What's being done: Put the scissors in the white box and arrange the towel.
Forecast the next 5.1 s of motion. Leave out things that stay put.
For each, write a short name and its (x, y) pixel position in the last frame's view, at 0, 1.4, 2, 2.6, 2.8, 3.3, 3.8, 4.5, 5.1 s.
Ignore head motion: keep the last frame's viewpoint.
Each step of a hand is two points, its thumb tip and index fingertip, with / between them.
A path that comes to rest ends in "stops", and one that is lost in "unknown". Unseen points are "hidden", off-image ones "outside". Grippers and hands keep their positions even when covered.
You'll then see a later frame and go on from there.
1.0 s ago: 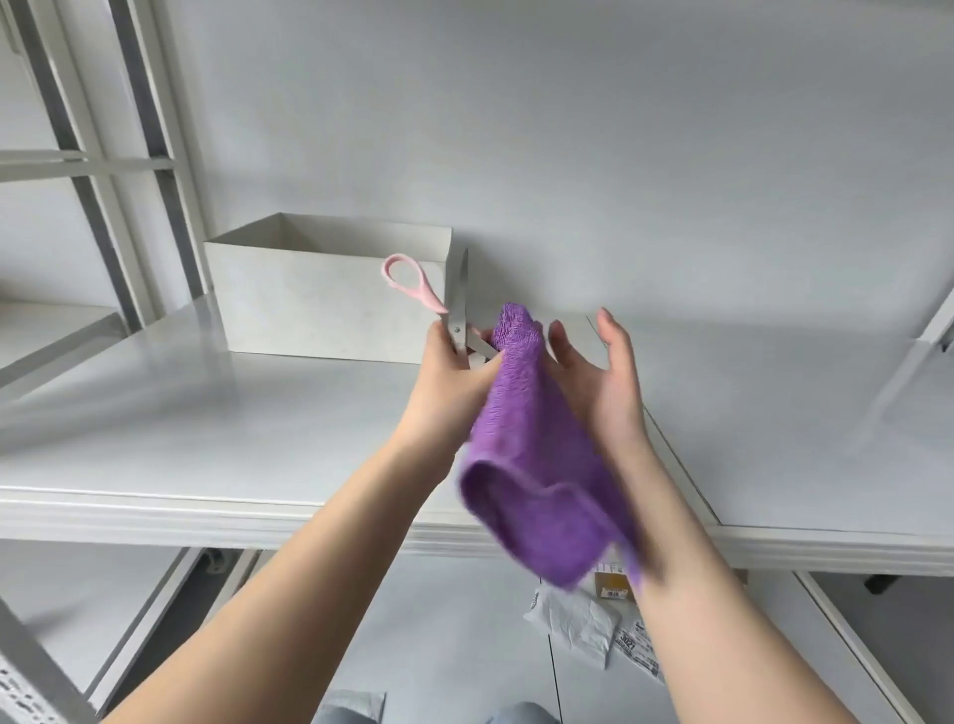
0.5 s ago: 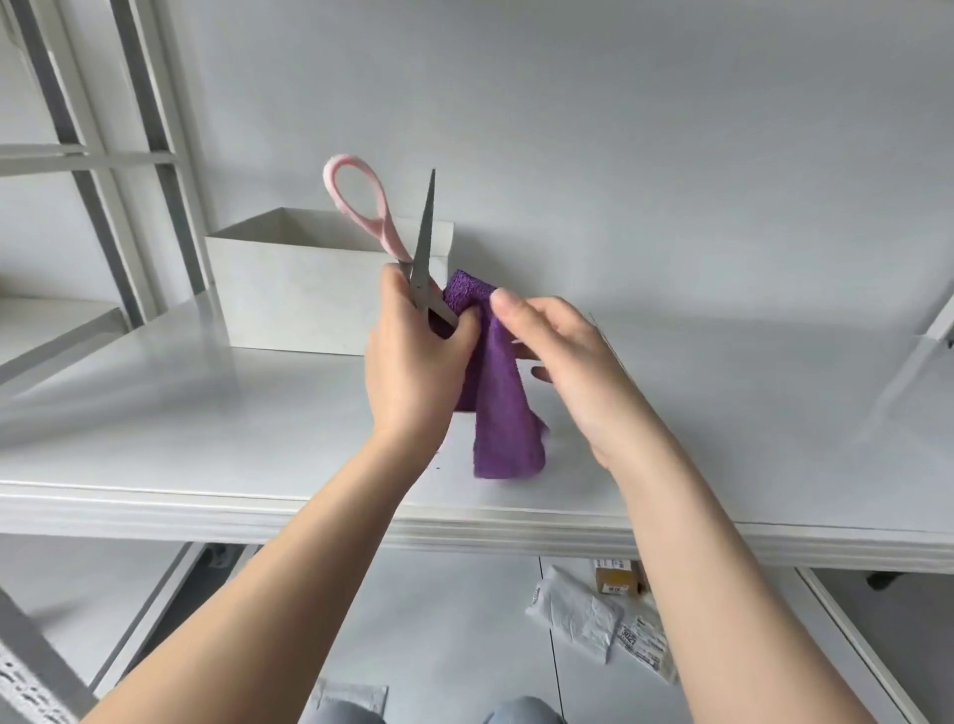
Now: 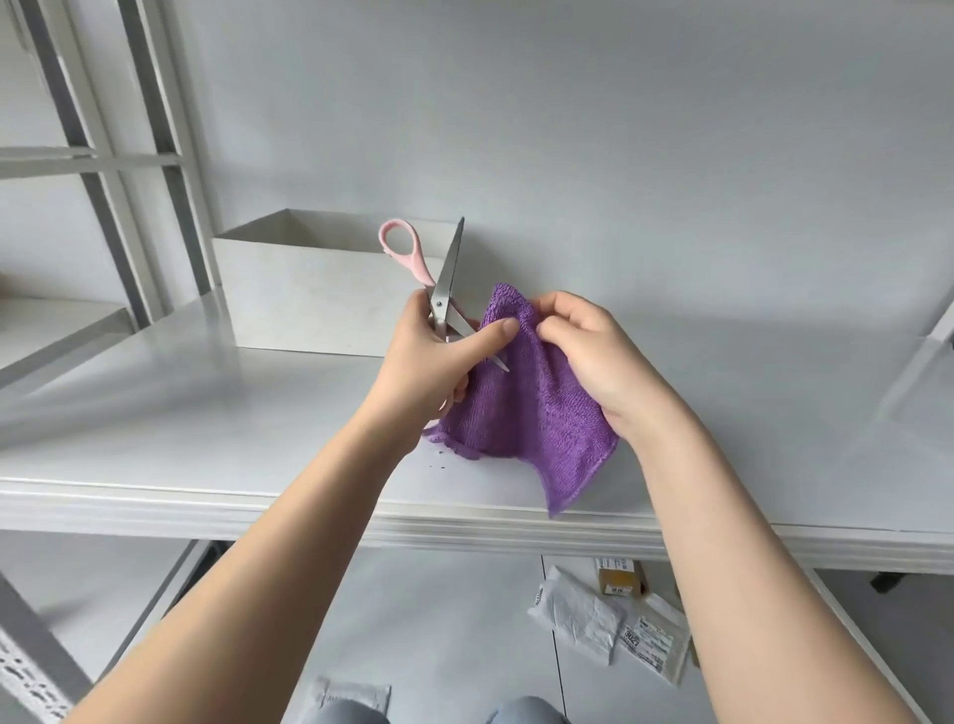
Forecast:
pink-handled scissors: (440, 303) (435, 330) (437, 335) (425, 328) (423, 333) (454, 352) (437, 316) (383, 212) (369, 222)
purple towel: (529, 400) (563, 454) stops
left hand: (511, 319)/(466, 308) (441, 340)/(457, 336) (432, 323)/(457, 328) (375, 306)/(410, 322) (351, 314)/(412, 325) (419, 354)/(444, 351) (384, 301)/(429, 324) (369, 202)/(367, 222) (354, 225)/(356, 217)
right hand: (534, 330)/(512, 317) (546, 380)/(536, 360) (489, 336)/(481, 349) (502, 318)/(481, 333) (512, 319)/(473, 333) (477, 320)/(468, 330) (471, 283)/(454, 294) (415, 197)/(435, 187) (399, 224)/(394, 218)

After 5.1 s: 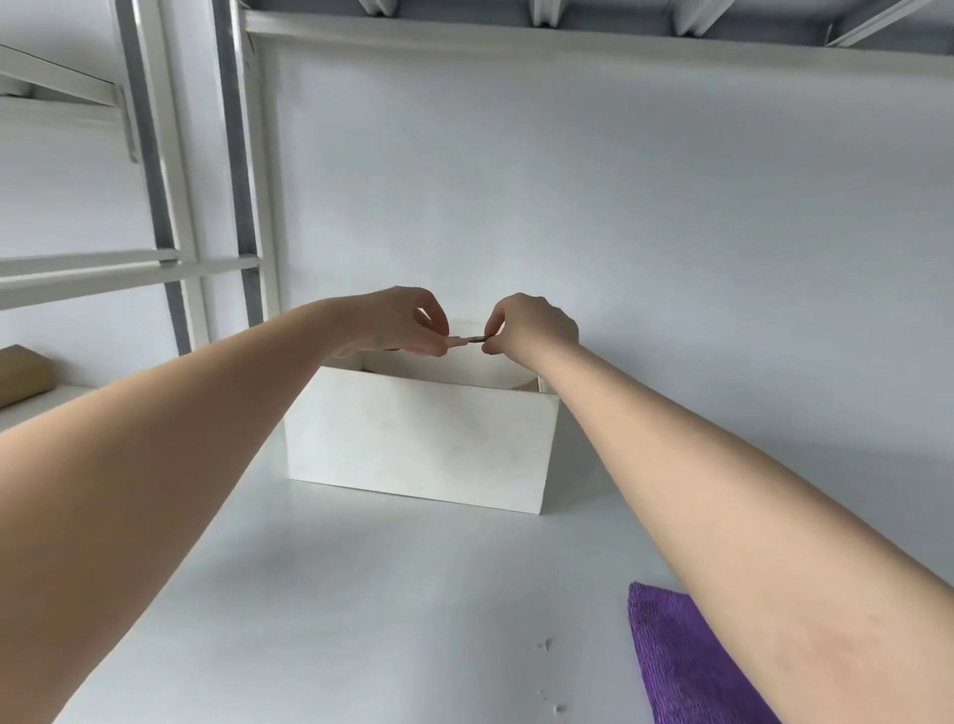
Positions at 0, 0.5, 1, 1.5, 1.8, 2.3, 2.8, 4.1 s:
pink-handled scissors: (459, 342) (449, 373) hidden hidden hidden hidden hidden hidden
purple towel: (701, 679) (701, 679) (701, 679) (701, 679) (701, 679) (701, 679) (701, 679) (690, 584)
left hand: (444, 350)/(446, 338) (420, 380)/(429, 369) (415, 384)/(419, 387) (396, 384)/(396, 392) (400, 382)/(395, 392) (439, 356)/(430, 366) (562, 391)/(543, 386) (643, 617)/(648, 603)
right hand: (492, 343)/(486, 336) (473, 383)/(483, 379) (488, 378)/(486, 382) (472, 402)/(467, 410) (469, 393)/(472, 395) (494, 370)/(491, 379) (597, 348)/(596, 339) (706, 523)/(701, 515)

